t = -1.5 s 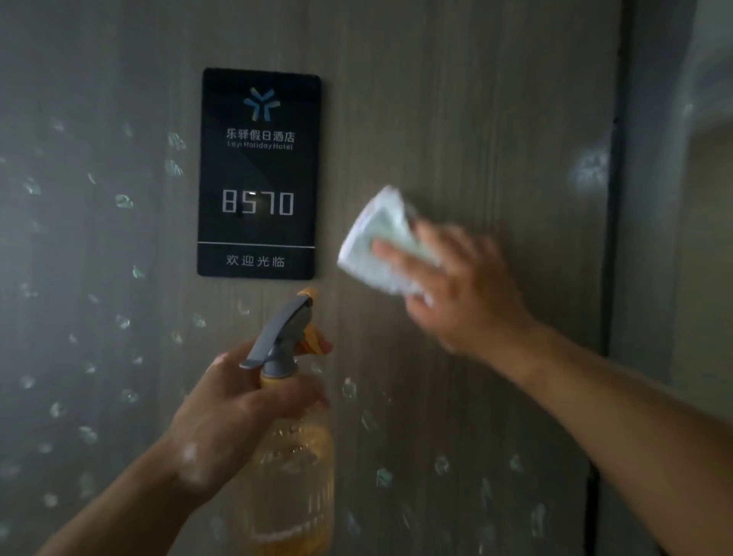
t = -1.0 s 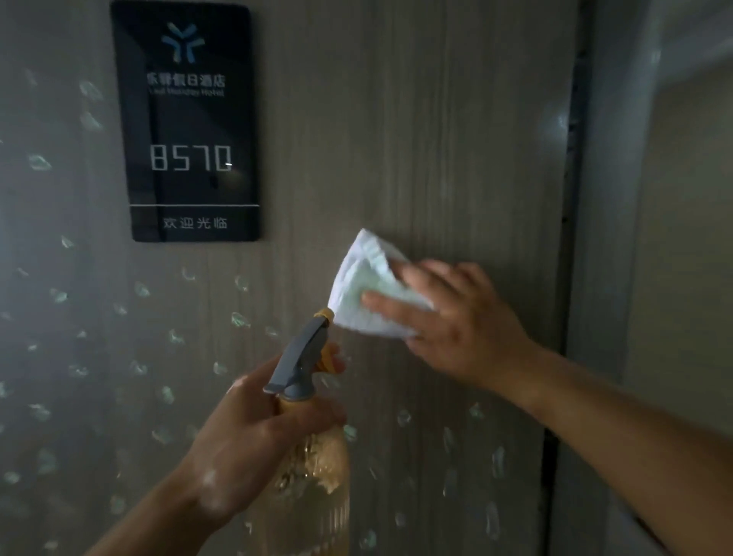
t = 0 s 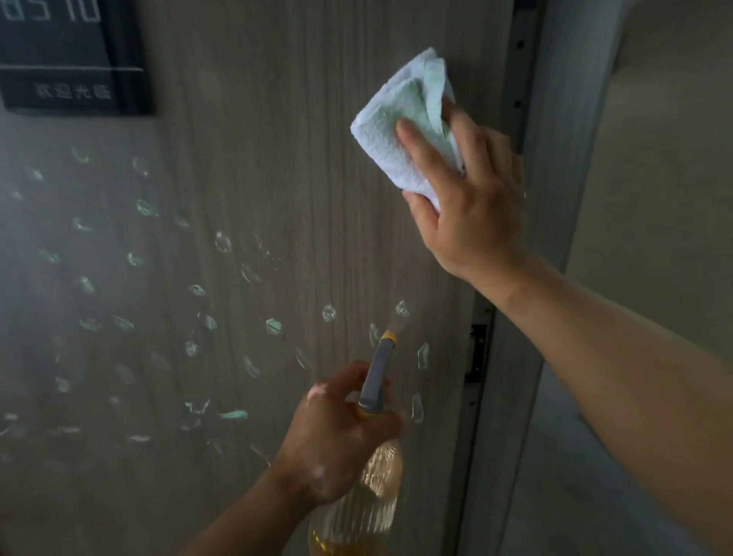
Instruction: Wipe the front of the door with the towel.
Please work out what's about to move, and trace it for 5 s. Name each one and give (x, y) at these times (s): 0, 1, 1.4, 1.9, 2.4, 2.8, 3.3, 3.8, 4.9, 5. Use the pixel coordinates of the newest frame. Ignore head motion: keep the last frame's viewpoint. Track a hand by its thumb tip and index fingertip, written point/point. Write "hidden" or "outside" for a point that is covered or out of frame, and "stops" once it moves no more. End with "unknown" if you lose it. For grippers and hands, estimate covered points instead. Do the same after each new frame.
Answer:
white folded towel: (408, 126) (392, 157) (388, 243) (398, 192) (387, 388) (375, 285) (378, 372) (397, 358) (301, 420) (305, 390)
amber spray bottle with grey trigger head: (362, 464) (314, 476) (329, 520) (347, 546) (328, 546) (314, 514) (286, 537) outside (216, 554) (217, 549)
left hand: (402, 419)/(392, 401) (347, 438)/(347, 393) (364, 488)/(366, 442) (378, 507)/(379, 475) (360, 523)/(362, 475) (346, 476)/(342, 435) (317, 498)/(318, 457) (311, 532)/(306, 510) (256, 508)/(249, 477) (251, 513)/(251, 466)
right hand: (412, 178)/(414, 118) (392, 202)/(402, 153) (399, 274)/(392, 235) (400, 234)/(408, 188) (395, 413)/(388, 391) (376, 319)/(383, 281) (380, 398)/(382, 369) (383, 381)/(399, 350) (308, 443)/(294, 421) (317, 413)/(304, 387)

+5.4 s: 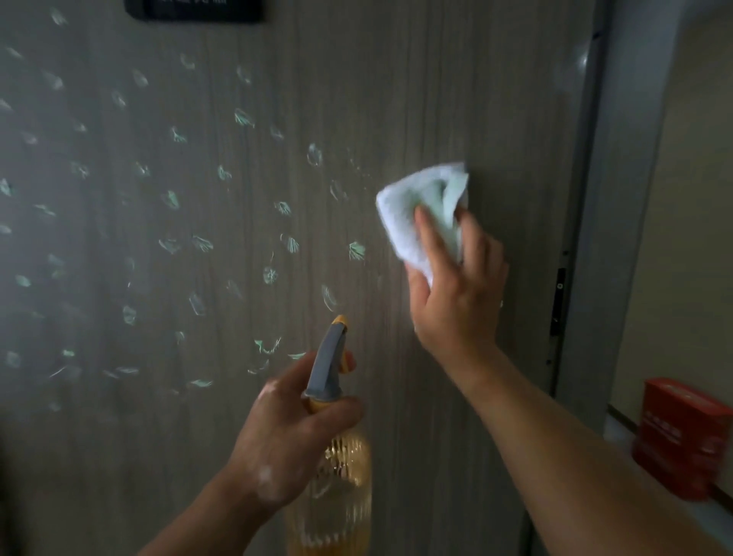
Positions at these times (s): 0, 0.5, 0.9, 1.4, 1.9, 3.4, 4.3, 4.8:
white folded towel: (424, 216) (410, 220) (426, 96) (417, 47) (343, 268) (358, 141) (369, 119) (334, 239)
amber spray bottle with grey trigger head: (330, 456) (331, 436) (327, 326) (315, 299) (255, 305) (232, 352) (192, 369) (207, 383)
left hand: (364, 409)/(357, 365) (368, 385)/(360, 347) (366, 279)/(358, 247) (358, 260)/(350, 238) (297, 266)/(303, 238) (282, 313)/(279, 278) (238, 342)/(254, 302) (254, 347)/(265, 311)
right hand: (416, 259)/(426, 212) (414, 262)/(414, 212) (420, 146)/(433, 83) (409, 100)/(422, 32) (356, 299)/(326, 267) (364, 183)/(359, 121) (339, 146)/(386, 105) (323, 271)/(340, 223)

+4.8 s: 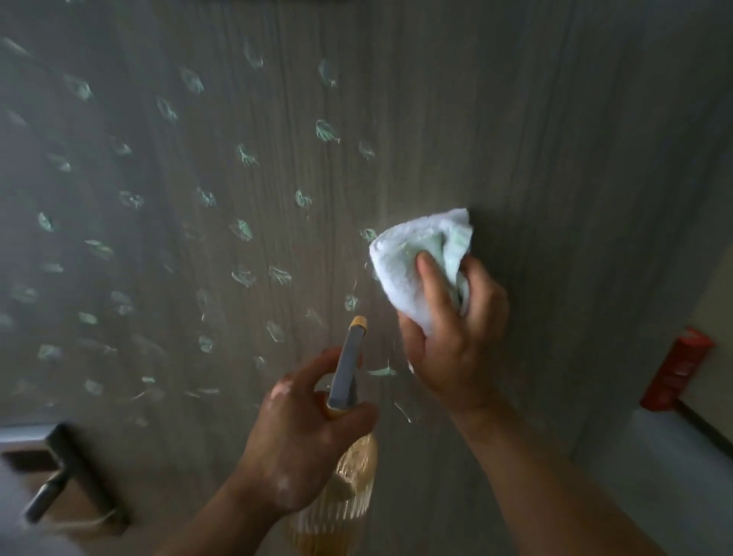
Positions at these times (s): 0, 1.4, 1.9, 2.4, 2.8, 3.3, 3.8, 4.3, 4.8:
white folded towel: (421, 264) (429, 405) (459, 332) (397, 361) (393, 349) (434, 248) (417, 331) (416, 266) (389, 292)
amber spray bottle with grey trigger head: (337, 453) (305, 502) (278, 497) (259, 487) (223, 469) (214, 453) (268, 438) (264, 425) (261, 403)
left hand: (374, 412)/(370, 362) (338, 480)/(344, 441) (323, 470)/(327, 432) (301, 471)/(318, 416) (275, 456)/(277, 405) (253, 446)/(274, 370) (315, 409)/(315, 367) (315, 394)/(318, 339) (303, 373)/(307, 322)
right hand: (407, 295)/(432, 250) (396, 406)/(446, 395) (427, 340)/(477, 318) (364, 362)/(418, 346) (360, 345)/(417, 340) (400, 245)/(472, 236) (386, 337)/(444, 318) (381, 274)/(439, 246) (349, 310)/(394, 278)

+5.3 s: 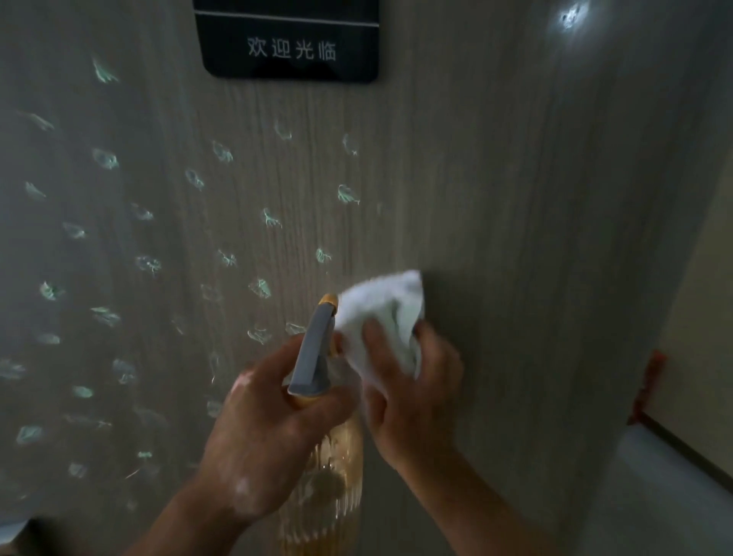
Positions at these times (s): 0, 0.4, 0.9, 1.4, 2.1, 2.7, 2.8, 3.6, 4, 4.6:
white folded towel: (384, 323) (464, 193) (474, 145) (398, 144) (358, 141) (376, 145) (369, 188) (383, 227) (350, 421) (339, 187)
amber spray bottle with grey trigger head: (321, 441) (329, 436) (329, 380) (302, 373) (265, 400) (257, 450) (259, 457) outside outside (84, 493)
left hand: (353, 405)/(352, 357) (366, 404)/(356, 331) (364, 339)/(349, 295) (343, 330)/(329, 276) (301, 365)/(297, 307) (297, 413)/(290, 353) (299, 420)/(290, 362) (303, 492)/(292, 432) (279, 496)/(261, 439) (162, 425)/(146, 355)
right hand: (364, 358)/(375, 314) (433, 221)/(473, 166) (423, 163)/(483, 88) (379, 178)/(385, 107) (358, 176)/(345, 112) (373, 173)/(369, 109) (371, 224)/(360, 171) (378, 251)/(368, 200) (352, 444)/(315, 426) (317, 210)/(335, 143)

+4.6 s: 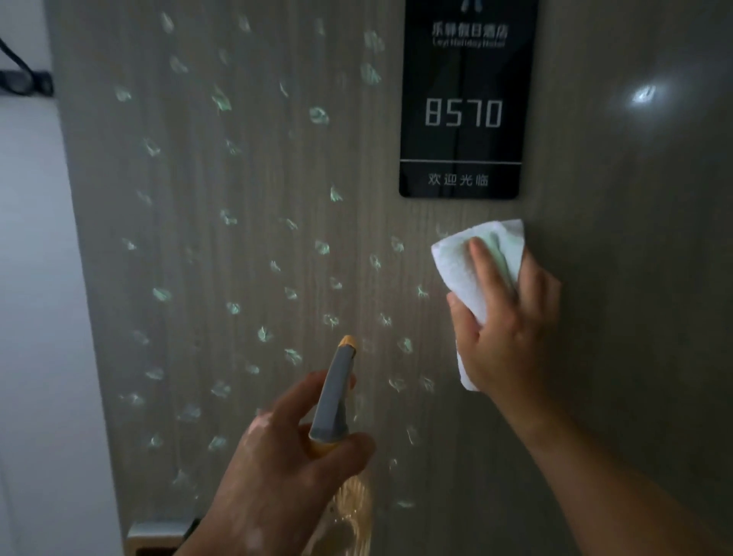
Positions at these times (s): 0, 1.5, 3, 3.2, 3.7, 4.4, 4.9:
white folded towel: (481, 273) (391, 243) (414, 51) (412, 28) (374, 132) (368, 105) (332, 19)
amber spray bottle with grey trigger head: (330, 487) (314, 405) (287, 219) (295, 206) (255, 224) (251, 225) (226, 210)
left hand: (371, 446)/(364, 391) (349, 379)/(347, 325) (325, 149)/(327, 135) (336, 135)/(335, 120) (301, 156)/(301, 144) (292, 153)/(293, 141) (267, 138)/(265, 127)
right hand: (460, 288)/(482, 241) (400, 267)/(385, 217) (396, 58)/outside (393, 35)/outside (364, 162)/(361, 87) (356, 119)/(367, 40) (321, 32)/outside

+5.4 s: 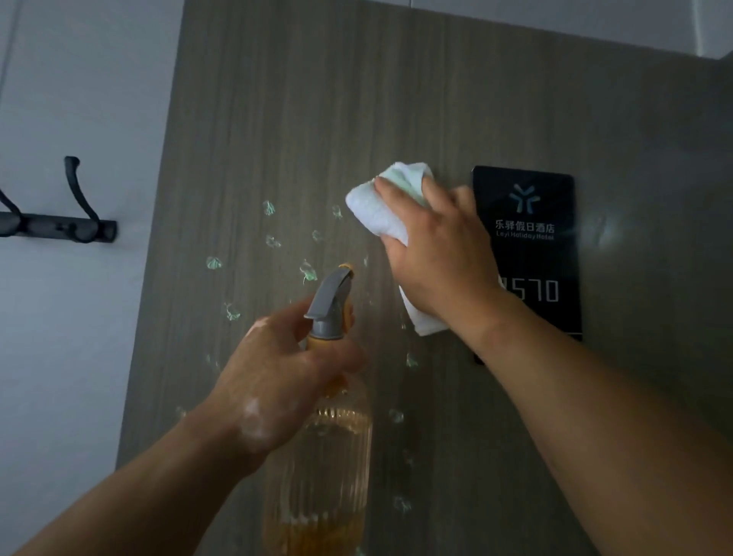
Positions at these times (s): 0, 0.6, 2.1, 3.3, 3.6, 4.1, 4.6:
white folded towel: (396, 218) (422, 255) (328, 302) (294, 245) (259, 203) (270, 184) (248, 197)
amber spray bottle with grey trigger head: (321, 424) (316, 452) (218, 415) (131, 423) (136, 408) (111, 416) (112, 473)
left hand: (364, 354)/(359, 328) (366, 377)/(352, 348) (274, 335)/(267, 326) (194, 340)/(191, 306) (192, 330)/(194, 298) (180, 326)/(174, 303) (185, 383)/(182, 356)
right hand: (393, 230)/(386, 178) (414, 271)/(415, 217) (332, 330)/(307, 281) (296, 263)/(278, 209) (265, 228)/(232, 177) (265, 201)/(244, 147) (240, 208)/(228, 151)

